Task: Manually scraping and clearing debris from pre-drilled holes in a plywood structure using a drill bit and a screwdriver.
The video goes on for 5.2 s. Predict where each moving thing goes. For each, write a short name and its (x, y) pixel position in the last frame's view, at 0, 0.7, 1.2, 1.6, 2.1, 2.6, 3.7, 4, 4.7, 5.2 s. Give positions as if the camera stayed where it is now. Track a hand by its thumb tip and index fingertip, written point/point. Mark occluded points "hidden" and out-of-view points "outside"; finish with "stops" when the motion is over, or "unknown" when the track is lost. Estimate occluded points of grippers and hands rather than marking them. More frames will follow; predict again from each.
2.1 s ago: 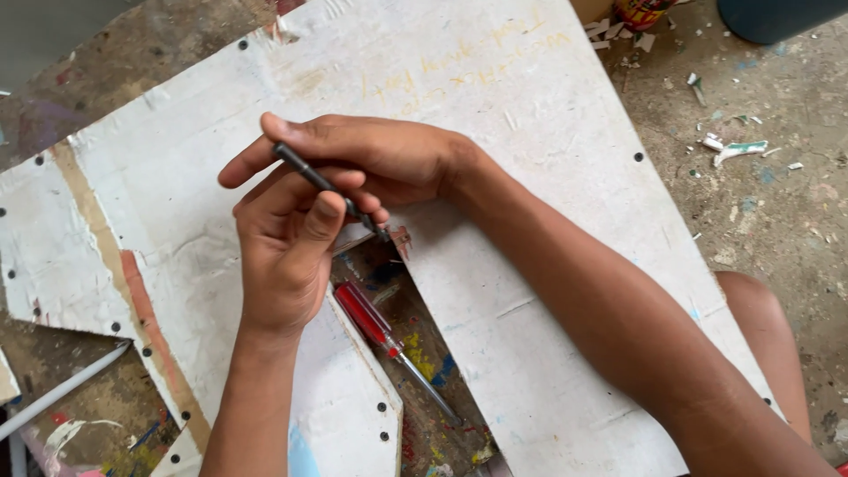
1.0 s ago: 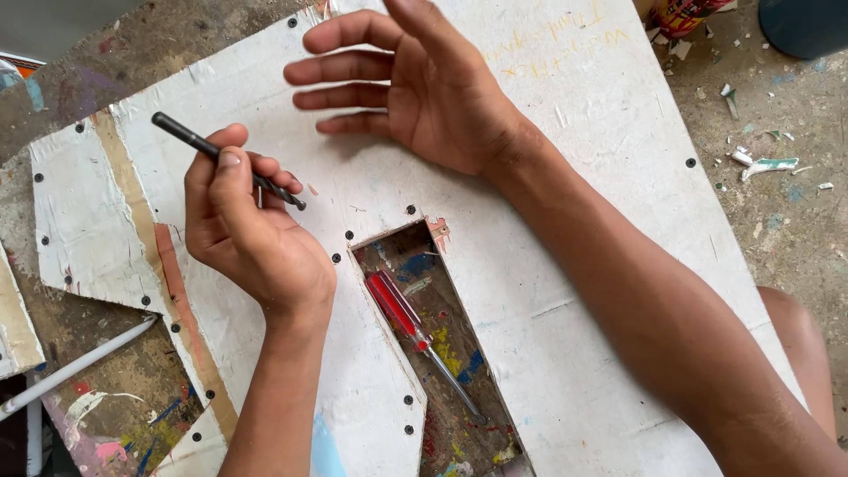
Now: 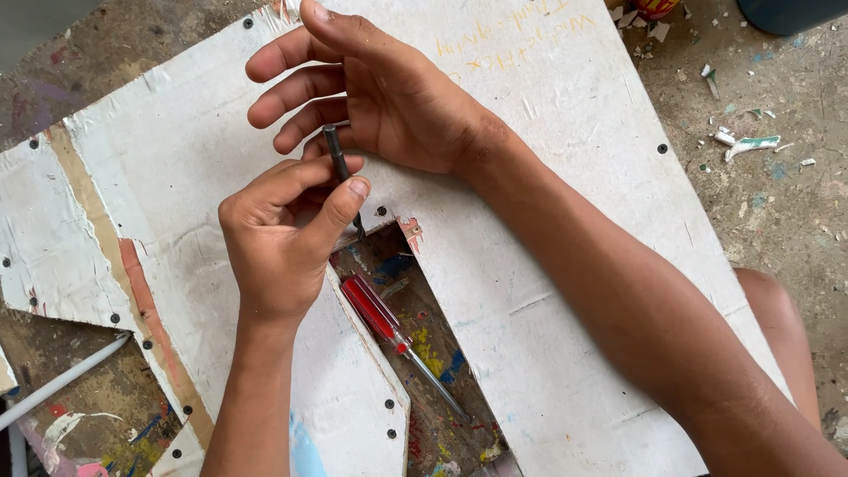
black drill bit: (344, 182) (313, 162) (321, 162) (327, 161) (335, 162) (366, 187) (360, 171) (382, 191) (388, 201) (403, 193)
left hand: (362, 189)/(358, 166) (324, 167)/(316, 132) (343, 167)/(323, 139) (344, 167)/(329, 135) (350, 169)/(339, 132) (397, 196)/(377, 178) (378, 183)/(383, 158) (395, 207)/(398, 170) (422, 207)/(390, 178) (399, 206)/(406, 193)
right hand: (326, 20)/(256, 80) (334, 5)/(259, 71) (331, 10)/(258, 73) (334, 10)/(259, 71) (335, 12)/(262, 74) (334, 5)/(260, 72) (330, 125)/(306, 161) (345, 148)/(332, 185) (377, 177)/(353, 194) (362, 164)/(329, 198)

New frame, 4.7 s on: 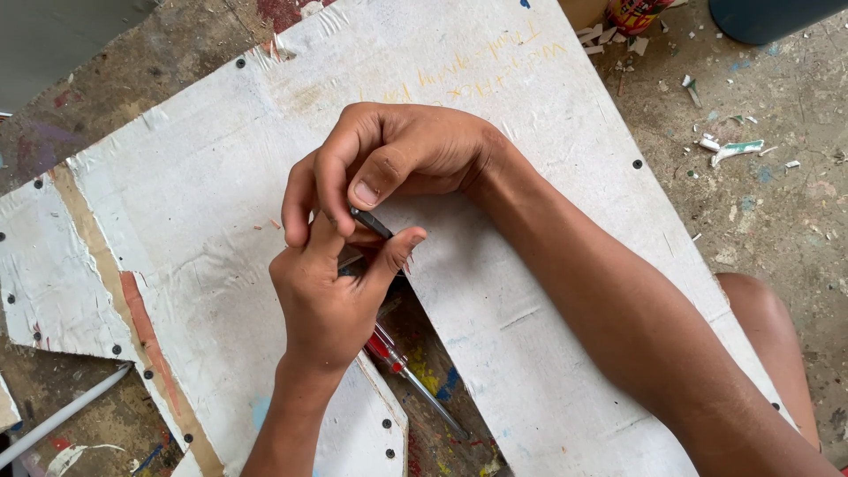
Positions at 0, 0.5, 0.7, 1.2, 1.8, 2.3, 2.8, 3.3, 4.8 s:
black drill bit: (379, 229) (393, 221) (381, 212) (347, 196) (400, 199) (398, 243) (375, 247) hidden hidden
left hand: (412, 232)/(381, 207) (390, 232)/(397, 220) (375, 223)/(389, 190) (357, 210)/(338, 180) (340, 221)/(351, 218) (389, 265)/(390, 243) (394, 278)/(396, 264) (384, 254)/(388, 246) (339, 238)/(347, 213)
right hand: (367, 208)/(344, 224) (352, 197)/(322, 229) (344, 201)/(303, 229) (329, 186)/(301, 197) (386, 160)/(384, 185) (388, 246)/(384, 245) (343, 266)/(398, 254) (421, 214)/(419, 210) (423, 204)/(431, 208)

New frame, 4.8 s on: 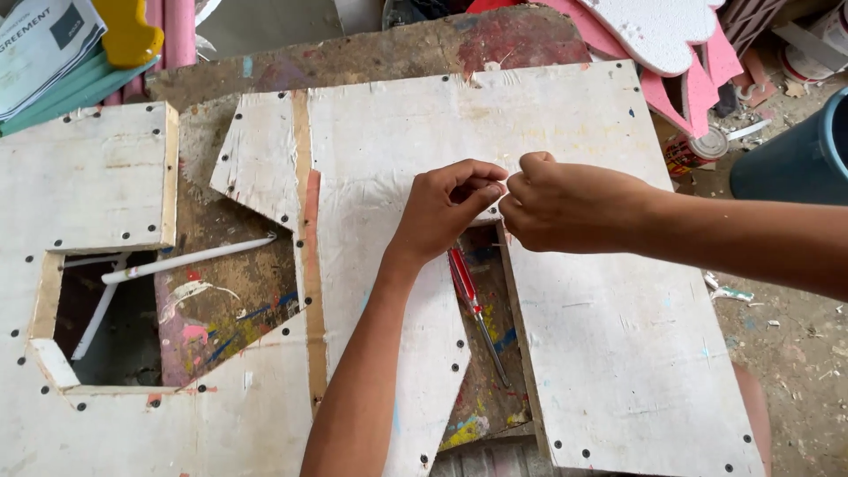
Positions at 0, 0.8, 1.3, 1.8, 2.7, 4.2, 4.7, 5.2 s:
black drill bit: hidden hidden hidden hidden hidden (492, 207) (461, 209) hidden
red-handled screwdriver: (476, 310) (476, 310) (476, 310) (476, 310) (476, 310) (474, 284) (733, 453) (719, 468)
left hand: (498, 190)/(506, 178) (494, 180)/(506, 170) (491, 174)/(503, 164) (488, 169)/(501, 160) (482, 171)/(495, 159) (389, 127)/(417, 123) (475, 247)/(487, 235) (455, 250)/(461, 243)
right hand: (548, 196)/(553, 200) (541, 220)/(558, 218) (543, 217)/(571, 224) (550, 214)/(564, 214) (527, 230)/(537, 242) (474, 292)/(483, 276) (746, 437)/(726, 388) (738, 442)/(695, 424)

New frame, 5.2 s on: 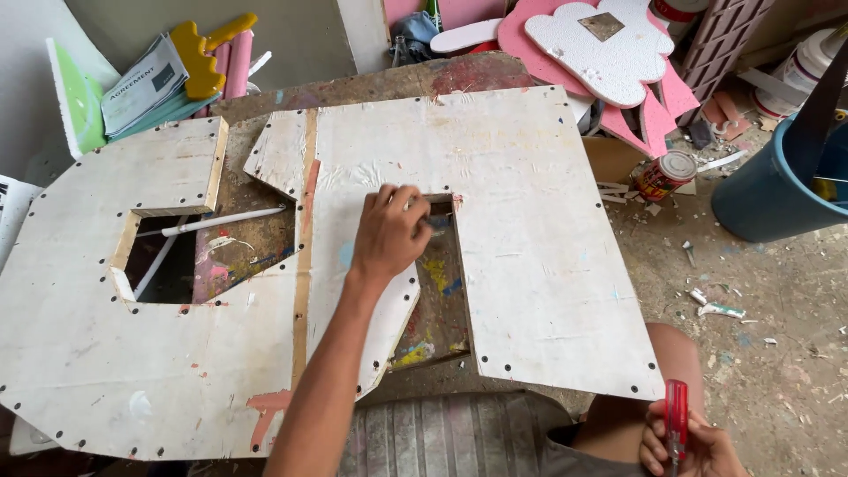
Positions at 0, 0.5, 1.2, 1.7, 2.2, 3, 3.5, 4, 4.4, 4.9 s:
red-handled screwdriver: (676, 448) (676, 442) (689, 420) (675, 418) (724, 459) (540, 216) (497, 160) (486, 153) (491, 155) (483, 160)
left hand: (421, 218)/(425, 212) (454, 210)/(456, 203) (473, 178)/(480, 166) (467, 185)/(471, 176) (467, 198)/(471, 191) (463, 189)/(466, 190) (464, 193)/(472, 185) stops
right hand: (692, 421)/(652, 405) (697, 417)/(657, 396) (712, 430)/(667, 402) (694, 419)/(656, 401) (742, 466)/(714, 449) (534, 216)/(551, 193) (505, 157)/(510, 132) (498, 139)/(492, 100) (502, 135)/(503, 101) (501, 143)/(490, 116)

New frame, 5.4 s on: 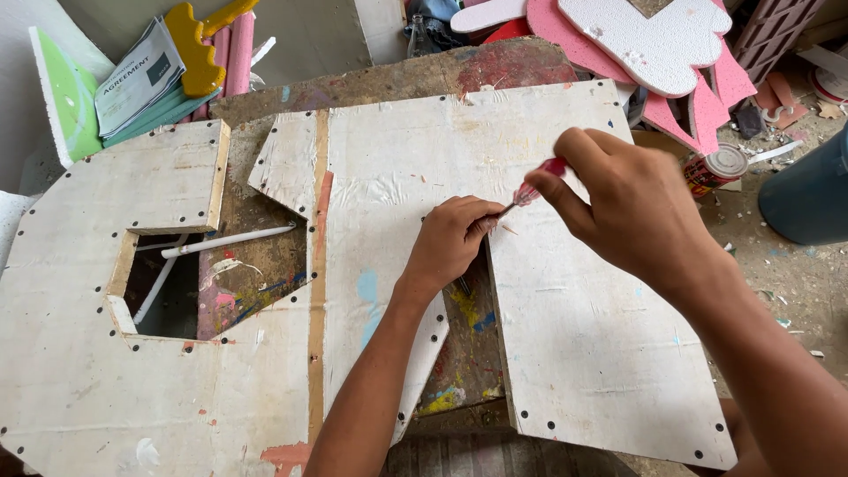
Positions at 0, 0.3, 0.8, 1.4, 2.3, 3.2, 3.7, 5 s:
right hand: (533, 175)/(567, 172) (553, 186)/(539, 152) (540, 173)/(569, 174) (537, 180)/(560, 132) (546, 187)/(538, 153) (542, 178)/(545, 142) (558, 180)/(554, 144) (533, 158)/(587, 191)

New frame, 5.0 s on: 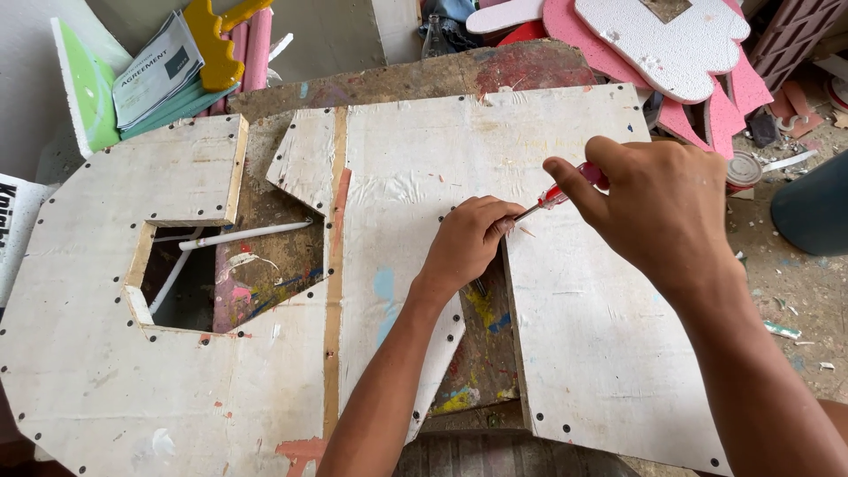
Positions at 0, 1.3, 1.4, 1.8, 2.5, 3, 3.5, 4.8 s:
right hand: (554, 158)/(608, 192) (552, 168)/(592, 177) (561, 157)/(601, 189) (577, 171)/(580, 148) (556, 204)/(549, 170) (544, 161)/(588, 180) (580, 189)/(570, 160) (557, 181)/(583, 149)

